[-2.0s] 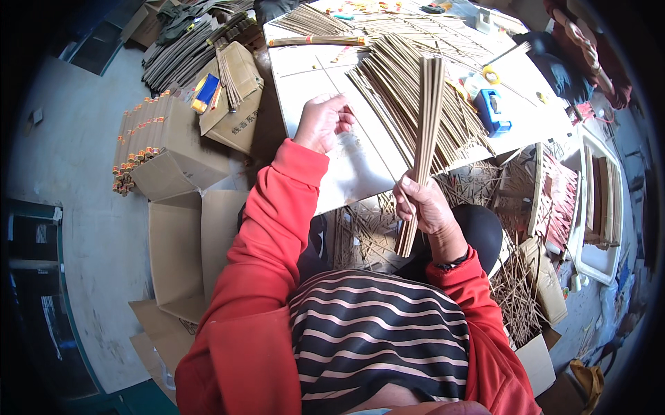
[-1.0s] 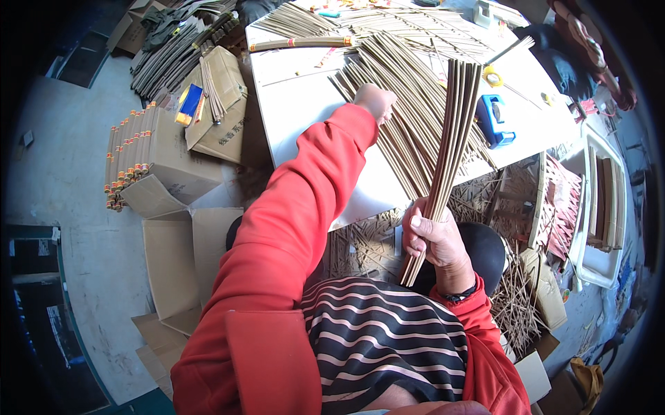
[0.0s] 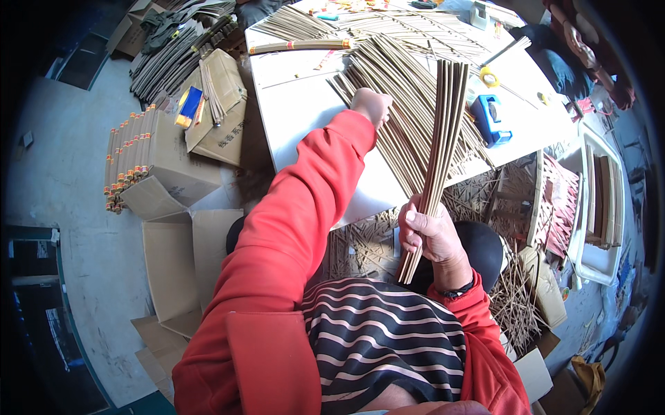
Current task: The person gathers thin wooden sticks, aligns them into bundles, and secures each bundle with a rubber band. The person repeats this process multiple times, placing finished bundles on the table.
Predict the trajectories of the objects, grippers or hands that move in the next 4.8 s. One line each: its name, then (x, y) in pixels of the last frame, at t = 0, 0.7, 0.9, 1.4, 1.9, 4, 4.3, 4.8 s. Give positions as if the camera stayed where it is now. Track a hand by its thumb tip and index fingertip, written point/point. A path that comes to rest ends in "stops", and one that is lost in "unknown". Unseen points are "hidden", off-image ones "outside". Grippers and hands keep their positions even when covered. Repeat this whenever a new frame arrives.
bundle of thin wooden sticks: (439, 171) (396, 174) (382, 176) (363, 152) (289, 109) (272, 204) (266, 226) (276, 223)
single thin wooden stick: hidden (364, 170) (373, 178) (333, 142) hidden hidden hidden hidden
left hand: (390, 101)/(386, 108) (361, 154)/(358, 161) (375, 171)/(370, 178) (343, 117)/(301, 66) (310, 88)/(272, 55) (224, 147)/(238, 148) (196, 156)/(218, 168) (215, 147)/(232, 165)
right hand: (408, 212)/(415, 219) (385, 195)/(379, 208) (376, 204)/(371, 213) (347, 205)/(354, 204) (295, 175)/(303, 170) (299, 243)/(312, 239) (293, 266)/(306, 260) (294, 257)/(308, 254)

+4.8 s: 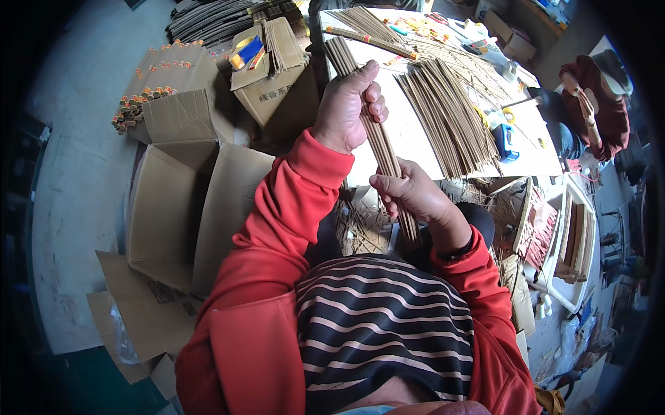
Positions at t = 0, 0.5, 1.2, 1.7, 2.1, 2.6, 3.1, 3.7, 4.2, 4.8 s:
bundle of thin wooden sticks: (378, 140) (365, 137) (349, 139) stops
left hand: (369, 61)/(369, 81) (359, 85)/(361, 102) (350, 96)/(347, 112) (352, 99)/(350, 113) (350, 100)/(348, 110) (347, 97)/(344, 116) (358, 105)/(352, 116) (347, 98)/(341, 113) (346, 99)/(354, 108) (353, 103)/(347, 117)
right hand: (371, 180)/(379, 184) (367, 186)/(380, 190) (350, 179)/(358, 184) (352, 180)/(359, 184) (355, 180)/(362, 184) (351, 175)/(359, 180) (360, 177)/(370, 178) (354, 182)/(361, 183) (354, 180)/(360, 183) (355, 169)/(365, 172)

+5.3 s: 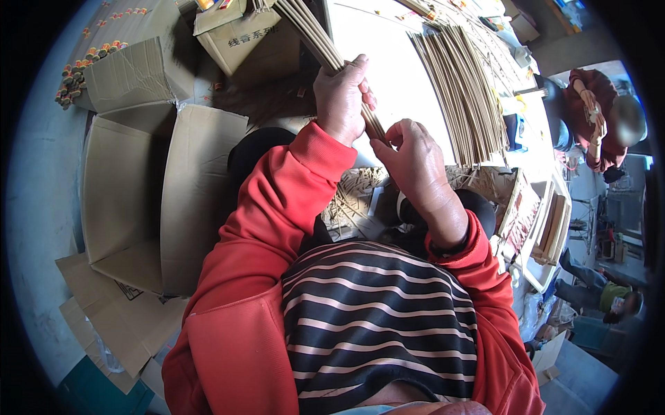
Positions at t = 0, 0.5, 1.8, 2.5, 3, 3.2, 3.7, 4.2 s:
bundle of thin wooden sticks: (355, 99) (356, 99) (346, 97) (343, 100) (377, 50) (410, 40) (397, 47) (369, 107)
single thin wooden stick: hidden hidden hidden (410, 74) (412, 102) stops
single thin wooden stick: hidden hidden hidden (414, 74) (411, 91) stops
single thin wooden stick: hidden hidden hidden (417, 74) (416, 94) stops
left hand: (364, 58)/(355, 75) (364, 58)/(357, 75) (329, 43)/(333, 68) (312, 40)/(325, 64) (418, 32)/(400, 41) (430, 80)/(418, 81) (441, 87)/(419, 96) (371, 41)/(363, 62)
right hand: (377, 145)/(394, 142) (381, 144)/(391, 141) (393, 143)/(398, 136) (433, 122)/(437, 126) (436, 120)/(438, 113) (431, 130)/(435, 120) (387, 158)/(391, 130) (366, 166)/(371, 170)

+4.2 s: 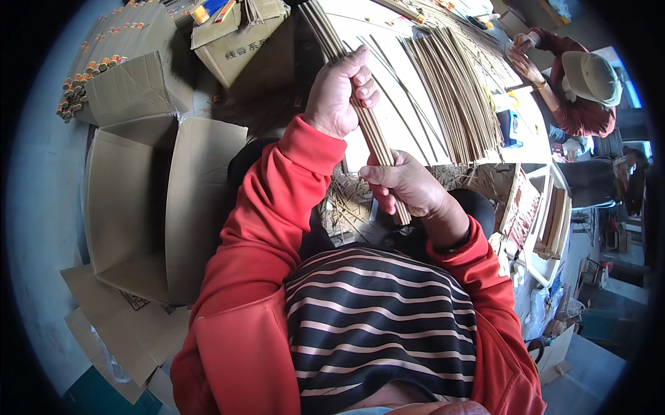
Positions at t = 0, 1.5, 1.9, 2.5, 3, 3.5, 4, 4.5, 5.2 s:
bundle of thin wooden sticks: (363, 112) (356, 106) (353, 103) (354, 102) (350, 97) (345, 97) (350, 100) stops
single thin wooden stick: (393, 106) (370, 74) (358, 79) hidden hidden hidden hidden hidden hidden
single thin wooden stick: (406, 95) (406, 95) (406, 95) (406, 95) (406, 95) (406, 95) (402, 92) (378, 74) hidden
left hand: (361, 48)/(355, 69) (340, 56)/(352, 78) (338, 56)/(352, 79) (345, 56)/(355, 80) (359, 59)/(355, 77) (355, 60)/(352, 83) (340, 52)/(352, 76) stops
right hand: (363, 169)/(369, 173) (405, 143)/(402, 126) (392, 145)/(390, 124) (385, 150)/(381, 129) (364, 165)/(372, 169) (362, 161)/(380, 159) (428, 125)/(436, 124) (408, 142)/(406, 121) (380, 153)/(381, 130)

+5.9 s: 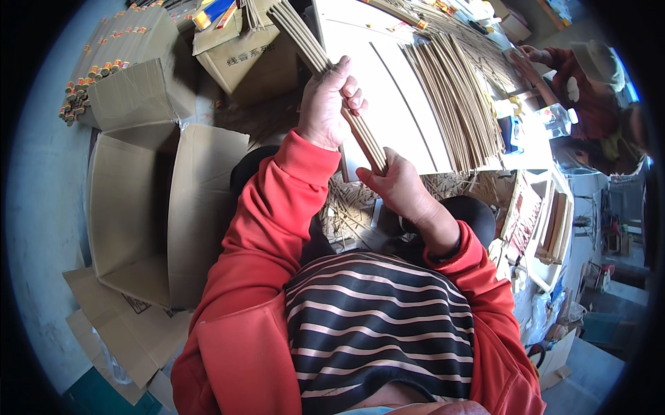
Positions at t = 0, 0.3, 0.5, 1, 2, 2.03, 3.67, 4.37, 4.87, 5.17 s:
bundle of thin wooden sticks: (344, 102) (425, 84) (437, 88) (341, 84) (355, 97) (355, 97) (373, 102) (469, 69) (465, 56) (471, 76)
single thin wooden stick: (408, 105) (408, 105) (408, 105) (408, 105) (353, 79) (353, 79) hidden hidden hidden hidden
left hand: (345, 58)/(342, 80) (459, 113)/(437, 106) (440, 120)/(430, 108) (340, 44)/(344, 71) (346, 59)/(358, 81) (346, 59)/(358, 82) (388, 20)/(383, 40) (544, 95)/(521, 86) (541, 81)/(518, 66) (563, 112)/(535, 96)
right hand: (359, 175)/(377, 173) (370, 125)/(378, 105) (373, 125)/(382, 107) (421, 131)/(431, 126) (386, 145)/(384, 125) (385, 146)/(384, 125) (388, 185)/(398, 182) (403, 108)/(418, 94) (395, 108)/(413, 94) (396, 116)/(406, 104)

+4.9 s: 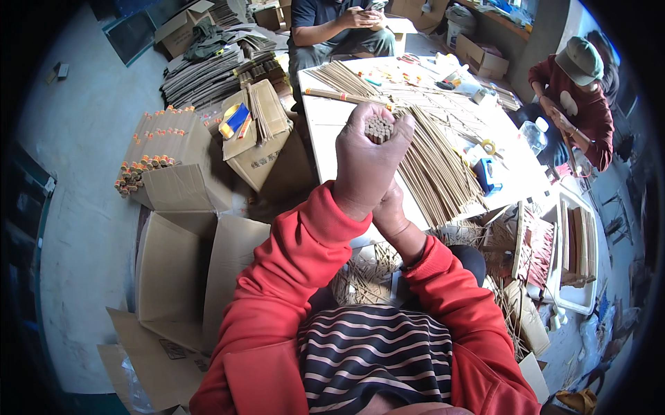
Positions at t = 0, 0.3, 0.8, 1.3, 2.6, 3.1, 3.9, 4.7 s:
bundle of thin wooden sticks: (378, 135) (379, 149) (378, 133) (374, 136) (335, 136) (360, 151) (351, 139) (437, 186)
left hand: (411, 127)/(390, 127) (418, 141)/(398, 143) (407, 125)/(390, 132) (400, 126)/(384, 127) (349, 92)/(335, 103) (385, 128)/(370, 136) (383, 168)/(372, 176) (405, 239)/(397, 224)
right hand: (357, 189)/(367, 175) (355, 195)/(361, 184) (359, 187)/(371, 179) (355, 190)/(367, 181) (345, 197)/(352, 193) (352, 193)/(359, 191) (346, 226)/(350, 208) (421, 176)/(423, 195)

